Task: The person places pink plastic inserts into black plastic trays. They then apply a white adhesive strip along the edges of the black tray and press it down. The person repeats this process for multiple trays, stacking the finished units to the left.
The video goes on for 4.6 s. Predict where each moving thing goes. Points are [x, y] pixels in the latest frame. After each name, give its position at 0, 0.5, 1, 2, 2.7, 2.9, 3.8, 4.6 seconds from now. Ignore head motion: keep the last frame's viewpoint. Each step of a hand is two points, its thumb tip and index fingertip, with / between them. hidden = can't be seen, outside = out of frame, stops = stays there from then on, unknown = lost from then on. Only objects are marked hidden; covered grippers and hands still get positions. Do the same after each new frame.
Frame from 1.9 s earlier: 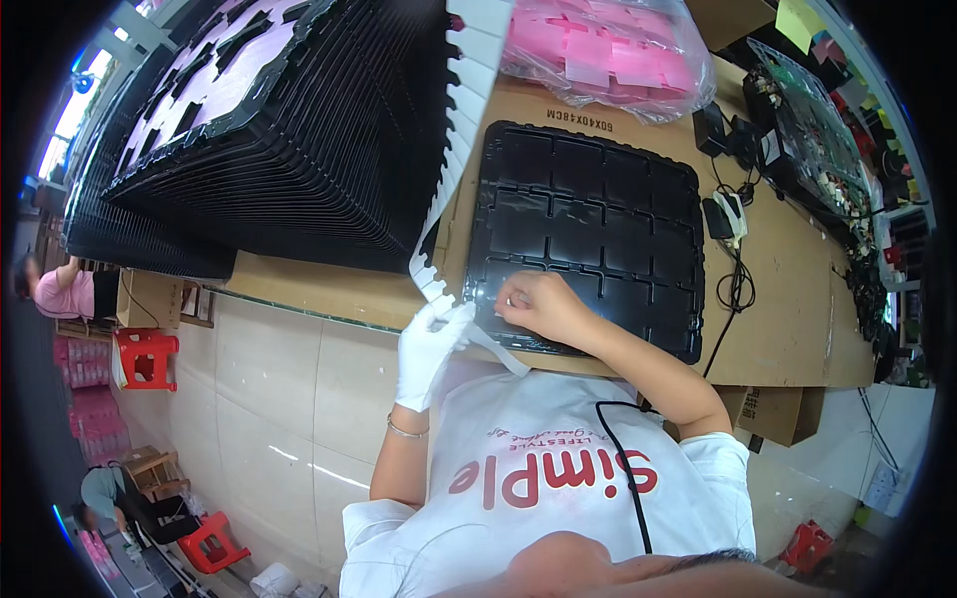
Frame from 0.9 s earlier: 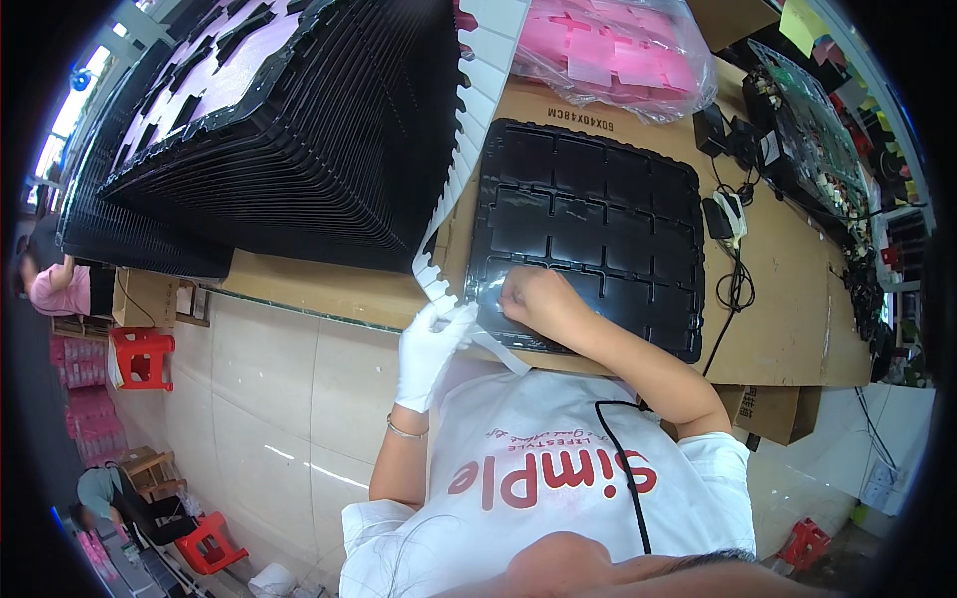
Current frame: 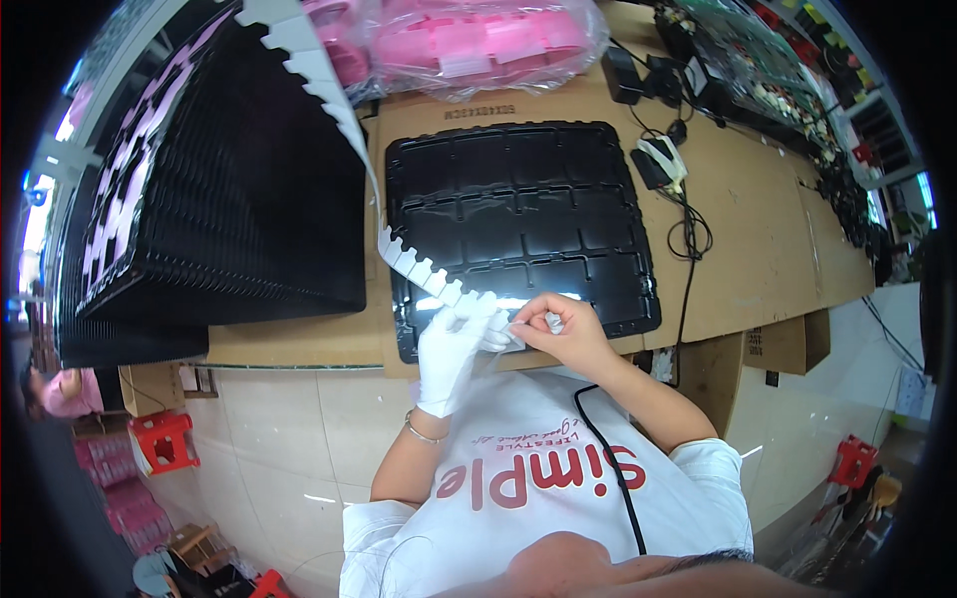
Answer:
white adhesive tab strip: [368, 172] [434, 147] [449, 161] [266, 314] [325, 51] [332, 141] stops
pink slotted insert sheet: [478, 33] [478, 33] [478, 33] [478, 33] [467, 19] [460, 9] [521, 154] [521, 229]
left hand: [483, 301]/[487, 303] [519, 300]/[514, 292] [519, 305]/[513, 295] [504, 398]/[504, 394] [405, 377]/[425, 366] [327, 291]/[355, 272] [425, 234]/[424, 234] [421, 298]/[401, 317]
right hand: [516, 332]/[521, 326] [631, 304]/[637, 303] [630, 298]/[638, 296] [696, 397]/[702, 396] [517, 19]/[519, 12] outside [616, 212]/[629, 187] [621, 283]/[642, 247]

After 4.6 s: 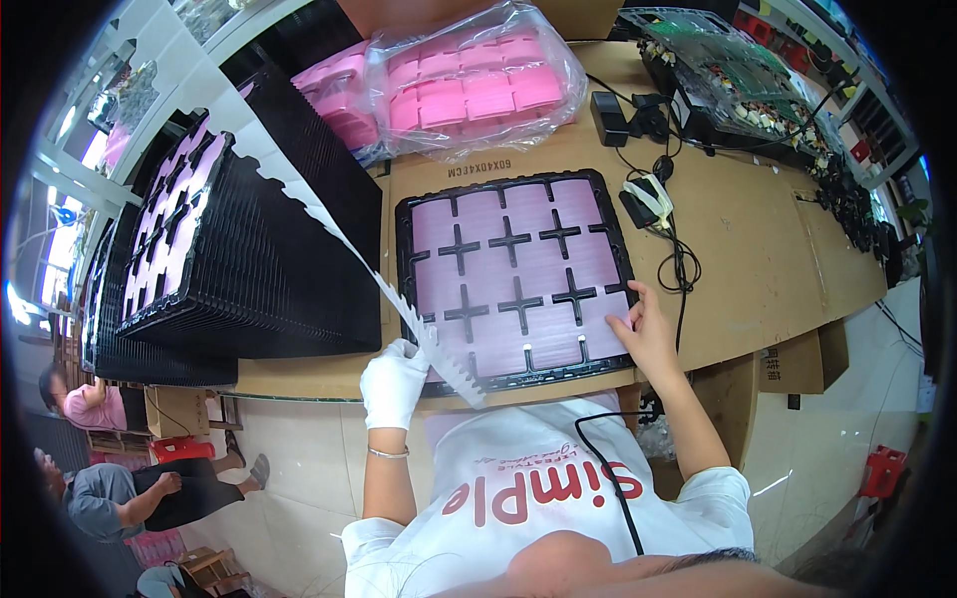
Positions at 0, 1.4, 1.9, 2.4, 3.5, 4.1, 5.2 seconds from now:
white adhesive tab strip: [321, 220] [321, 220] [321, 220] [321, 220] [321, 220] [350, 238] [350, 226]
black plastic tray: [516, 280] [516, 280] [494, 260] [165, 207] [169, 225] stops
pink slotted insert sheet: [516, 275] [515, 274] [502, 251] [165, 203] [169, 223] stops
left hand: [427, 340]/[411, 358] [429, 375]/[417, 362] [396, 334]/[358, 296] [93, 318]/[89, 310] [418, 356]/[391, 313] [454, 348]/[453, 355] [433, 325]/[432, 329]
right hand: [613, 319]/[632, 283] [629, 347]/[625, 334] [642, 329]/[648, 281] [610, 332]/[604, 293] [526, 328]/[517, 307] [466, 374]/[469, 370] [438, 218]/[441, 213]

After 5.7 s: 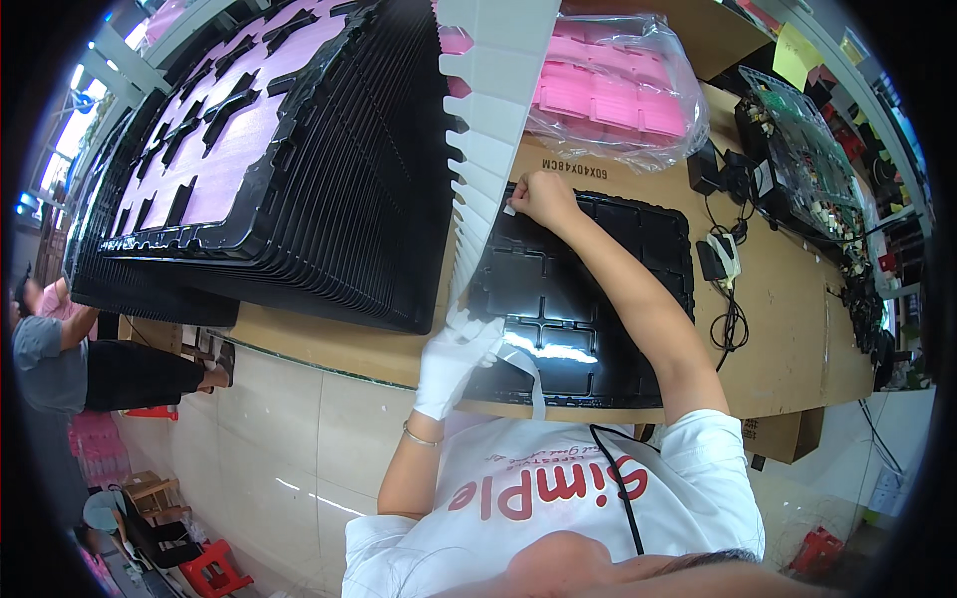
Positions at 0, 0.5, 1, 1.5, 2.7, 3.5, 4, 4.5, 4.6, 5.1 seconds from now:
white adhesive tab strip: [478, 194] [463, 190] [477, 194] [406, 181] [396, 154] [374, 163] [389, 180] [432, 169] [430, 169] [425, 173]
left hand: [497, 324]/[495, 330] [495, 322]/[491, 330] [518, 323]/[518, 323] [529, 315]/[532, 317] [567, 308]/[551, 286] [536, 316]/[526, 302] [519, 320]/[509, 306] [505, 328]/[499, 321] stops
right hand: [515, 204]/[517, 201] [524, 202]/[522, 202] [541, 349]/[547, 341] [576, 327]/[576, 308] [658, 225]/[661, 223] [653, 222]/[662, 223] [657, 227]/[660, 231] [660, 227]/[665, 222] [660, 228]/[664, 224] [655, 236]/[659, 236]

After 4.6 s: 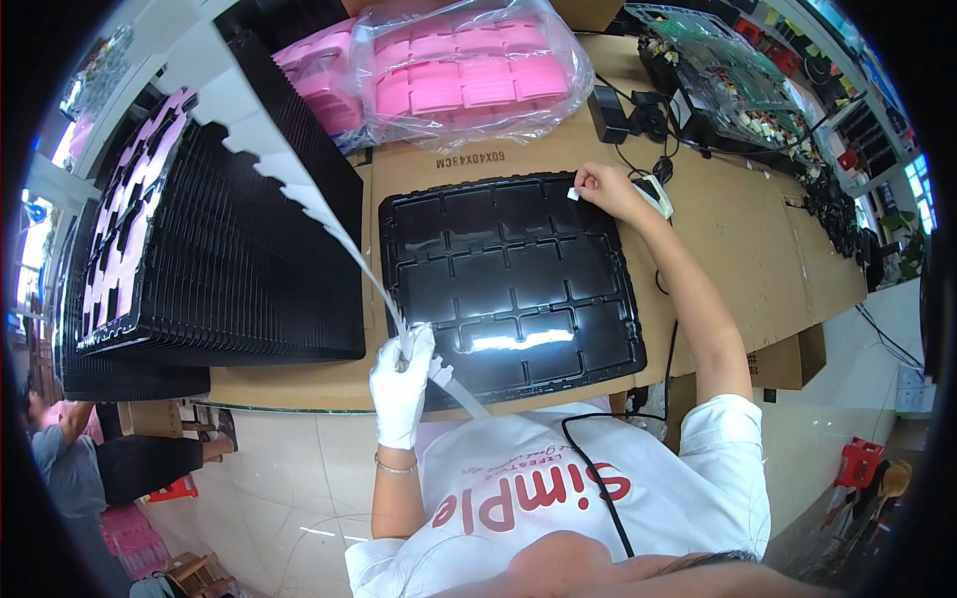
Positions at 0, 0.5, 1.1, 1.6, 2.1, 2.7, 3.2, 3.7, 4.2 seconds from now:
white adhesive tab strip: [318, 206] [316, 211] [315, 238] [310, 263] [345, 257] [349, 257] [360, 244] [323, 248] [295, 281]
left hand: [426, 337]/[422, 333] [429, 339]/[425, 334] [421, 353]/[417, 354] [400, 374]/[397, 373] [412, 377]/[408, 390] [400, 377]/[393, 387] [435, 360]/[436, 354] [479, 348]/[470, 344] [483, 346]/[473, 346]
right hand: [577, 191]/[581, 186] [574, 201]/[579, 199] [472, 354]/[468, 349] [443, 390]/[443, 383] [432, 369]/[440, 361] [444, 389]/[446, 382] [458, 378]/[458, 370] [504, 370]/[508, 362] [615, 349]/[620, 348]

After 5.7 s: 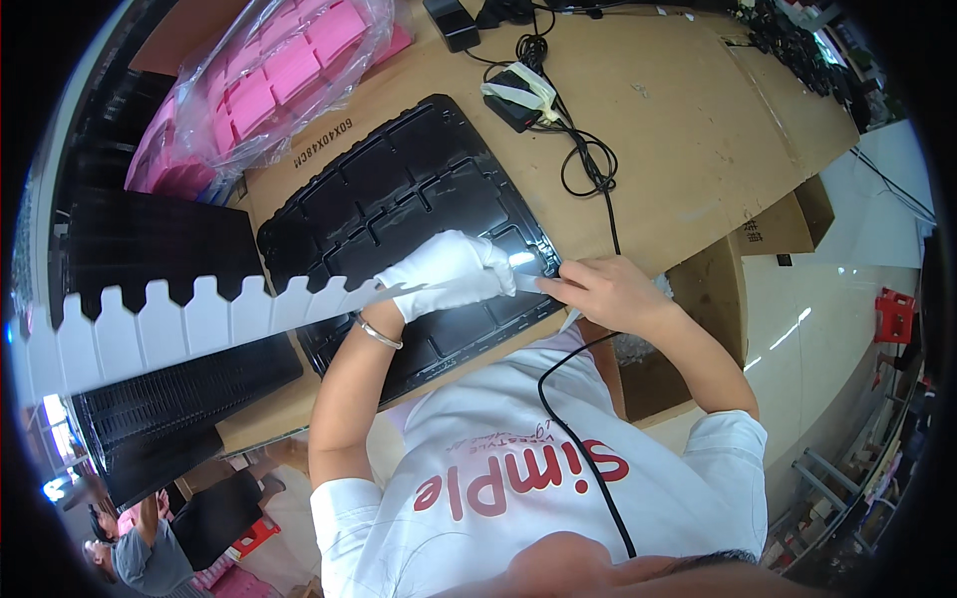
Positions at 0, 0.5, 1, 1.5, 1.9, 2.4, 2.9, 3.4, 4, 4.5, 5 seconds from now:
white adhesive tab strip: [239, 318] [252, 321] [260, 284] [250, 258] [253, 260] [255, 263] [226, 343] [122, 401] [146, 314] stops
pink slotted insert sheet: [287, 63] [287, 63] [287, 63] [287, 63] [287, 63] [287, 63] [287, 63] [287, 63] [275, 67] [233, 81] [288, 104]
left hand: [495, 287]/[503, 292] [504, 293]/[513, 295] [498, 288]/[508, 289] [504, 283]/[509, 286] [497, 282]/[510, 283] [497, 283]/[510, 285] [453, 342]/[451, 335] [402, 435]/[401, 419] [255, 411]/[300, 390] [233, 162]/[284, 130] [210, 192]/[240, 167]
right hand: [570, 297]/[551, 284] [573, 302]/[542, 289] [566, 299]/[539, 296] [540, 274]/[530, 272] [568, 297]/[551, 294] [564, 298]/[553, 291] [574, 377]/[544, 354] [322, 76]/[314, 68] [310, 71]/[316, 60] [236, 28]/[243, 19] [383, 57]/[388, 59]

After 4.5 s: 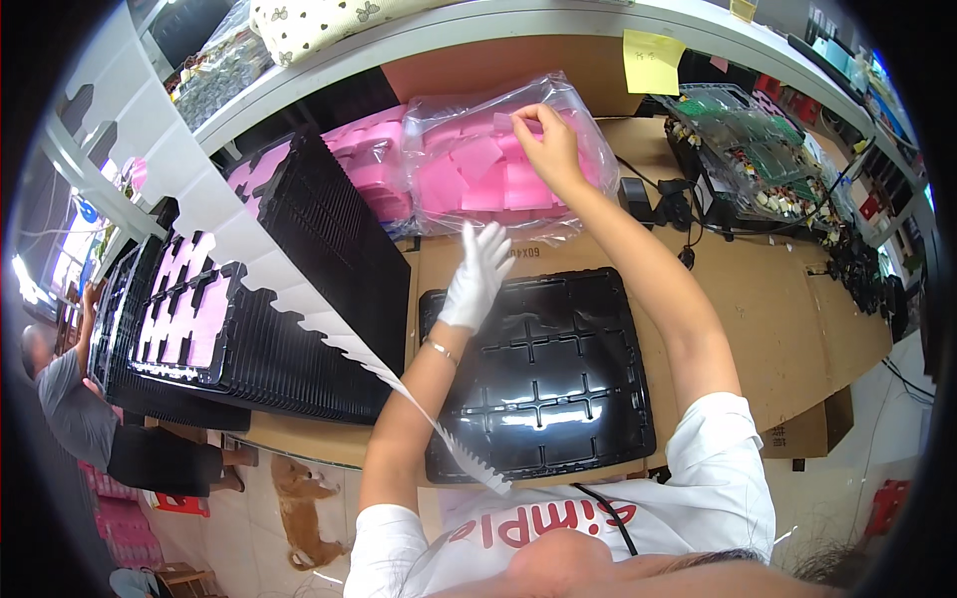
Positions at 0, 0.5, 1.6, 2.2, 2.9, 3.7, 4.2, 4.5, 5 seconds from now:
pink slotted insert sheet: [486, 161] [513, 210] [537, 241] [545, 330] [535, 368] stops
left hand: [466, 231]/[496, 227] [411, 232]/[442, 229] [498, 252]/[499, 231] [450, 377]/[449, 383] [449, 439]/[438, 457] [467, 341]/[448, 322] [474, 328]/[466, 310] [472, 333]/[462, 314] [468, 464]/[469, 451]
right hand: [513, 122]/[518, 117] [597, 220]/[593, 220] [630, 273]/[614, 257] [628, 380]/[626, 363] [626, 431]/[628, 414] [596, 325]/[604, 302] [586, 322]/[584, 297] [586, 323]/[587, 298] [623, 455]/[612, 434]

